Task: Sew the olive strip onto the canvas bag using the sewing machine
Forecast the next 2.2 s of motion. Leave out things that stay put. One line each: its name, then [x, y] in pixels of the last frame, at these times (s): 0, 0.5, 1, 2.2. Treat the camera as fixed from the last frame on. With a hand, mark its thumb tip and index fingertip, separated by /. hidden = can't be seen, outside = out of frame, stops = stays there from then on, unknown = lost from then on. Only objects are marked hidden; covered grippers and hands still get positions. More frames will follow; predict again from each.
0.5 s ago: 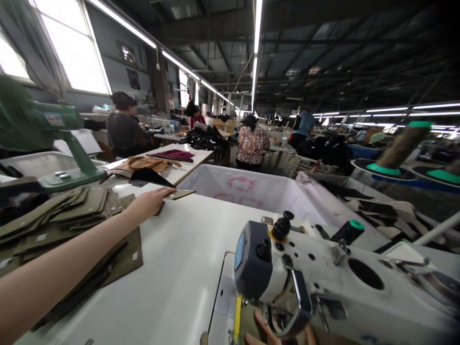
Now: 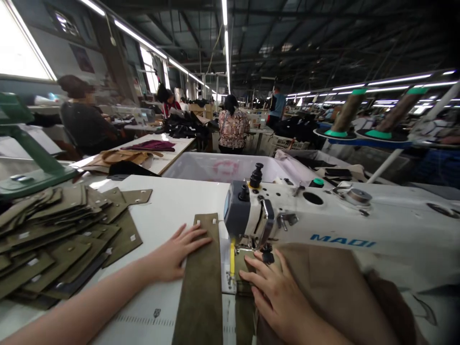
olive canvas bag: [320, 292] [322, 299] [317, 297] [306, 291]
olive fabric strip: [202, 283] [208, 306] [225, 304] [220, 299]
left hand: [193, 269]/[212, 241] [197, 311]/[230, 287] [221, 291]/[242, 278] [229, 287]/[244, 275]
right hand: [255, 289]/[238, 277] [255, 288]/[238, 276] [255, 290]/[242, 288] [259, 296]/[245, 292]

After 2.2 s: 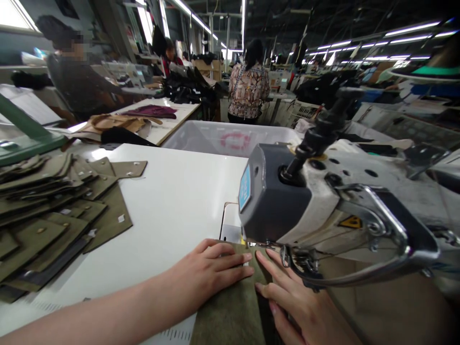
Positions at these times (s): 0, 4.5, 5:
olive canvas bag: [345, 307] [353, 319] [366, 341]
olive fabric strip: [226, 311] hidden [211, 279]
right hand: [276, 300]/[256, 290] outside outside/[254, 337]

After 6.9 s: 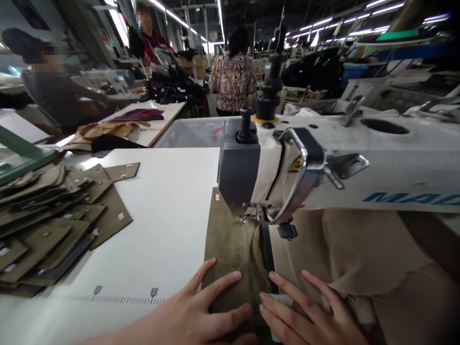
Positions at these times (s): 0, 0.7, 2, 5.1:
olive canvas bag: [327, 273] [327, 262] [322, 240] hidden
olive fabric strip: [229, 261] [228, 242] [223, 217] hidden
left hand: outside/[259, 342] [232, 305]/[251, 272] [230, 254]/[244, 252] unknown
right hand: [289, 316]/[261, 310] [267, 261]/[253, 250] unknown

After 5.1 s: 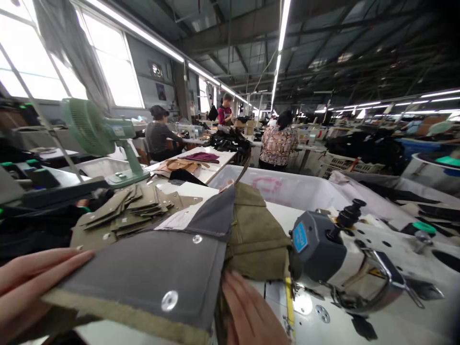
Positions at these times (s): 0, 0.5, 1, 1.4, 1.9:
olive canvas bag: hidden [152, 325] outside outside outside
olive fabric strip: hidden hidden [115, 322] [118, 318] [129, 337]

